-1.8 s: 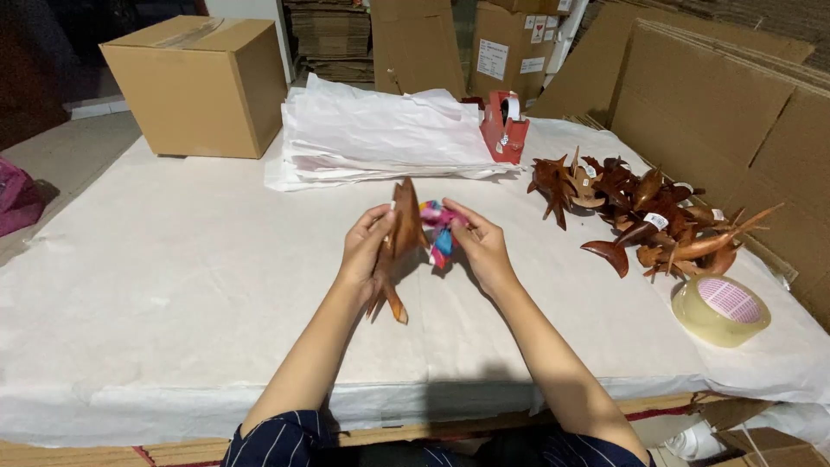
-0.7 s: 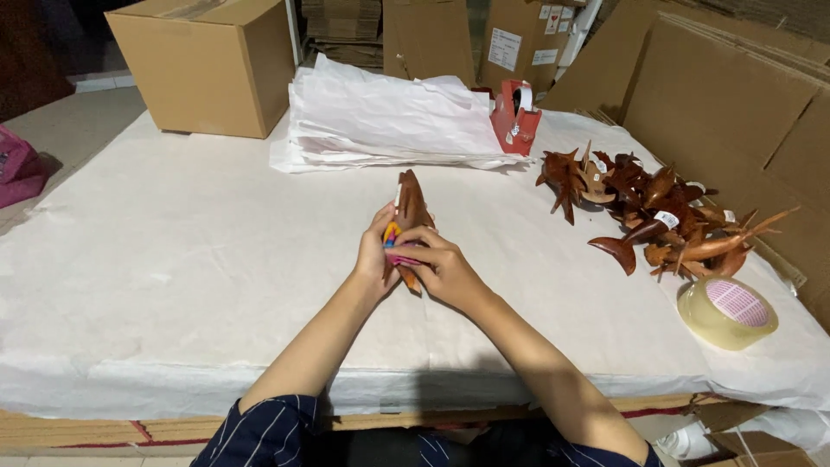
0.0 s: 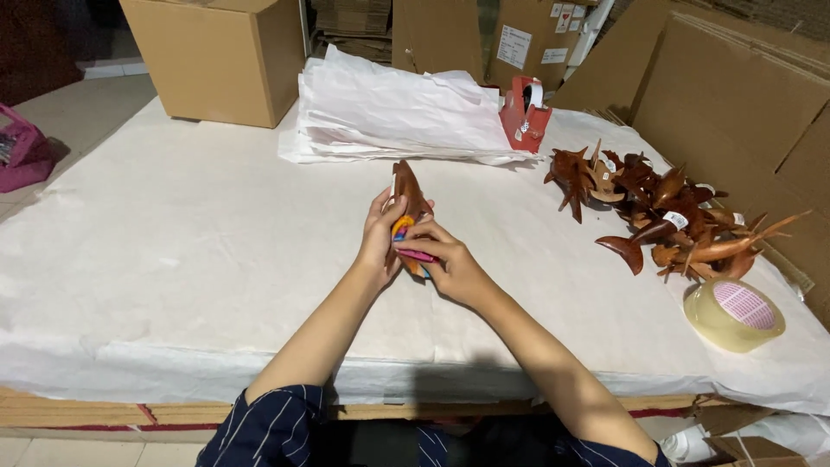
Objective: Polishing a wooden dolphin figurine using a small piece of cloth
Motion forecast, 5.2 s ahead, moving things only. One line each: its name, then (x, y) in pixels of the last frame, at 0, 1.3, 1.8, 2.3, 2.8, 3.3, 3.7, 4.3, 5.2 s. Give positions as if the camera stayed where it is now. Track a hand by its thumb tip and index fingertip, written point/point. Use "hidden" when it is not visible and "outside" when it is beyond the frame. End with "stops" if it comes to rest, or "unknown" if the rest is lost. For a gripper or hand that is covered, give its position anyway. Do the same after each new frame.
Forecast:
wooden dolphin figurine: (409, 205) (435, 212) (424, 208) (430, 205) (414, 196) (430, 201) (441, 201) (421, 192) (414, 191)
small multicolored cloth: (409, 241) (468, 224) (463, 205) (486, 201) (454, 231) (450, 222) (455, 240) (437, 229) (444, 241)
left hand: (407, 195)/(395, 187) (445, 220)/(430, 189) (420, 199)/(419, 196) (430, 213)/(416, 189) (413, 199)/(401, 183) (436, 216)/(417, 172) (459, 230)/(434, 169) (415, 203)/(403, 171) (429, 221)/(387, 168)
right hand: (414, 254)/(395, 246) (449, 219)/(454, 199) (455, 210)/(458, 180) (478, 199)/(487, 175) (443, 224)/(441, 209) (458, 211)/(459, 187) (453, 212)/(451, 215) (442, 221)/(445, 204) (428, 235)/(429, 224)

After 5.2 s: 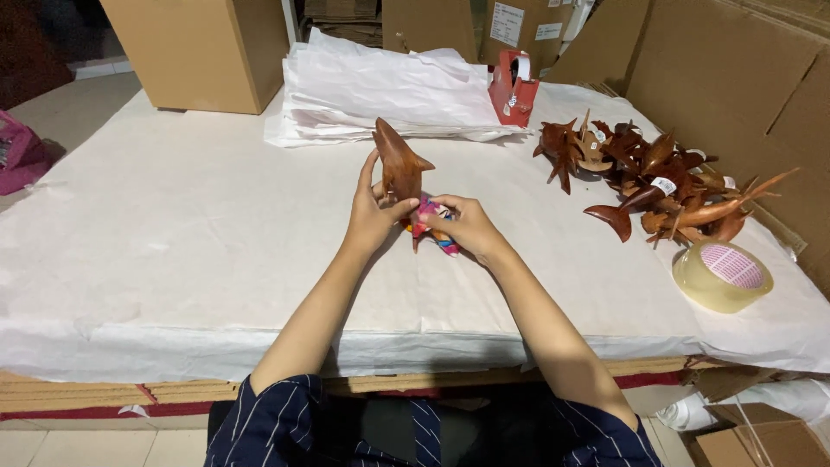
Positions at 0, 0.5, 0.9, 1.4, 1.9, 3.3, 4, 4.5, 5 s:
wooden dolphin figurine: (402, 174) (381, 159) (363, 172) (393, 171) (428, 204) (441, 186) (428, 183) (434, 184) (437, 174)
small multicolored cloth: (434, 223) (422, 217) (454, 206) (480, 170) (458, 164) (491, 178) (488, 183) (490, 180) (488, 165)
left hand: (419, 203)/(374, 152) (400, 181)/(341, 146) (375, 165)/(373, 166) (396, 173)/(409, 179) (431, 199)/(439, 187) (419, 209)/(422, 181) (403, 198)/(406, 169) (420, 205)/(414, 174) (429, 197)/(410, 174)
right hand: (418, 217)/(420, 206) (431, 195)/(429, 218) (445, 186)/(449, 198) (472, 173)/(482, 155) (461, 185)/(450, 179) (487, 163)/(485, 157) (476, 168)/(484, 162) (477, 166)/(485, 169) (524, 148)/(488, 148)

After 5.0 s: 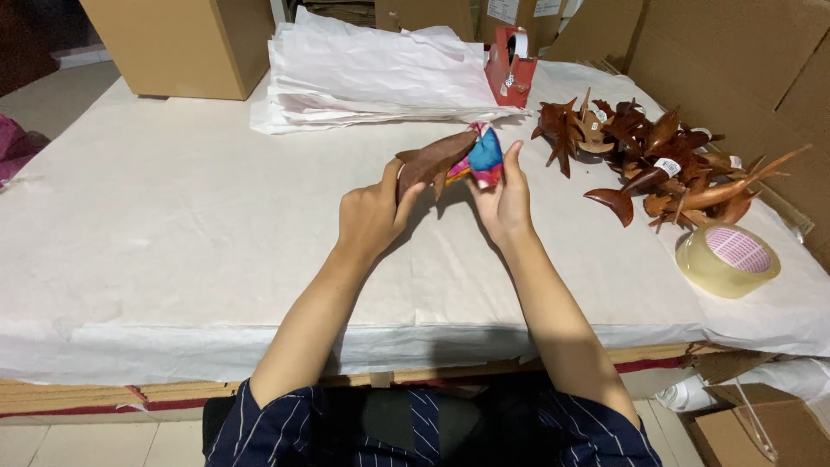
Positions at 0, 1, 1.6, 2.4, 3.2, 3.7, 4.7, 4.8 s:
wooden dolphin figurine: (428, 163) (412, 172) (399, 168) (414, 183) (452, 149) (440, 162) (438, 173) (433, 171)
small multicolored cloth: (481, 153) (460, 166) (443, 174) (464, 153) (482, 158) (436, 203) (458, 152) (460, 149)
left hand: (420, 188)/(401, 164) (421, 196)/(397, 166) (404, 198)/(383, 175) (429, 205)/(412, 185) (423, 177)/(365, 130) (431, 199)/(424, 146) (411, 192)/(412, 139) (403, 188)/(405, 138)
right hand: (518, 135)/(481, 136) (452, 168)/(465, 147) (435, 181)/(441, 164) (451, 164)/(445, 148) (480, 165)/(478, 156) (434, 189)/(434, 173) (450, 195)/(452, 174) (454, 182)/(461, 181)

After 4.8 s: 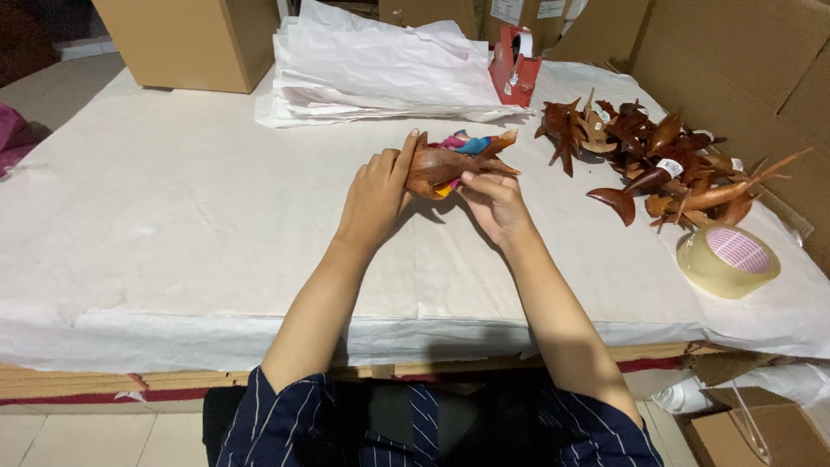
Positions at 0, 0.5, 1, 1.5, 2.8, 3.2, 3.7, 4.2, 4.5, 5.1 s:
wooden dolphin figurine: (440, 166) (436, 164) (428, 162) (425, 168) (413, 161) (409, 188) (411, 171) (410, 172) (424, 183) (404, 166)
small multicolored cloth: (467, 145) (487, 146) (496, 162) (489, 144) (526, 141) (411, 172) (461, 153) (479, 150) (455, 165) (515, 152)
left hand: (410, 183)/(413, 132) (408, 184)/(417, 133) (400, 181)/(410, 132) (415, 179)/(420, 152) (395, 187)/(389, 140) (418, 210)/(409, 179) (398, 192)/(394, 158) (391, 192)/(397, 154) (407, 201)/(415, 163) (381, 182)/(386, 150)
right hand: (460, 178)/(467, 178) (476, 153)/(487, 150) (480, 156)/(490, 160) (484, 167)/(480, 133) (509, 153)/(512, 134) (419, 195)/(408, 190) (465, 167)/(451, 161) (489, 171)/(471, 145) (465, 189)/(448, 170) (521, 163)/(518, 143)

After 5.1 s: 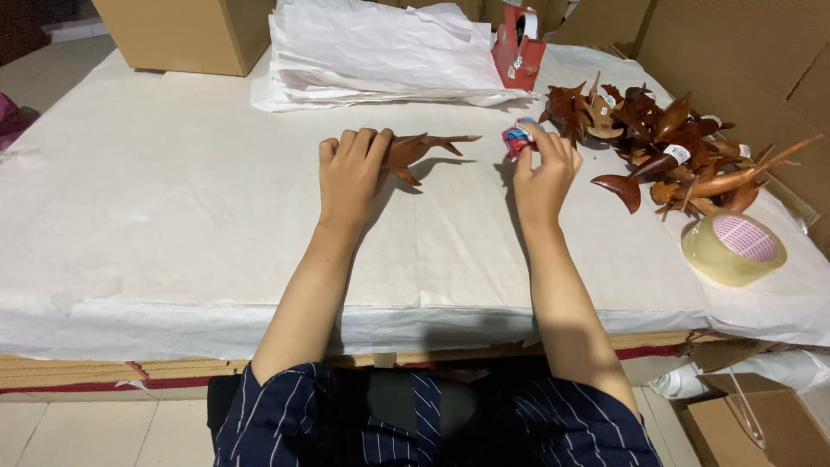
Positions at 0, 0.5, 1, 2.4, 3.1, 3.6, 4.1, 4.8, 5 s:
wooden dolphin figurine: (405, 152) (428, 177) (410, 148) (429, 154) (433, 160) (438, 167) (438, 160) (422, 152) (428, 156)
small multicolored cloth: (519, 137) (451, 151) (489, 129) (467, 133) (481, 133) (482, 140) (530, 127) (523, 125) (506, 135)
left hand: (381, 169)/(386, 135) (420, 193)/(424, 157) (408, 166)/(406, 143) (427, 173)/(415, 149) (430, 179)/(425, 144) (435, 184)/(432, 151) (432, 178)/(428, 146) (413, 171)/(404, 142) (418, 172)/(411, 145)
right hand: (524, 149)/(522, 128) (458, 167)/(441, 156) (490, 148)/(481, 125) (471, 158)/(461, 135) (488, 156)/(478, 137) (483, 153)/(472, 146) (527, 142)/(524, 120) (521, 136)/(530, 116) (491, 145)/(507, 123)

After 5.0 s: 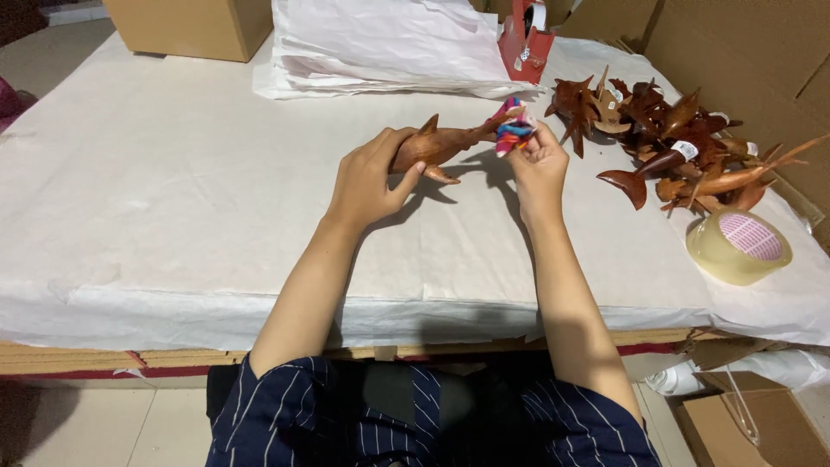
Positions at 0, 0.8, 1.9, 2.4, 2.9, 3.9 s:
wooden dolphin figurine: (434, 147) (444, 153) (421, 147) (423, 154) (412, 136) (435, 159)
small multicolored cloth: (514, 127) (514, 140) (488, 138) (491, 153) (522, 147) (507, 136)
left hand: (423, 163)/(417, 135) (438, 171)/(430, 141) (419, 164)/(405, 139) (418, 169)/(408, 142) (407, 147)/(390, 126) (436, 174)/(425, 145)
right hand: (497, 138)/(515, 115) (510, 142)/(512, 142) (488, 170)/(483, 136) (476, 151)/(484, 156) (535, 128)/(527, 148) (494, 153)/(510, 153)

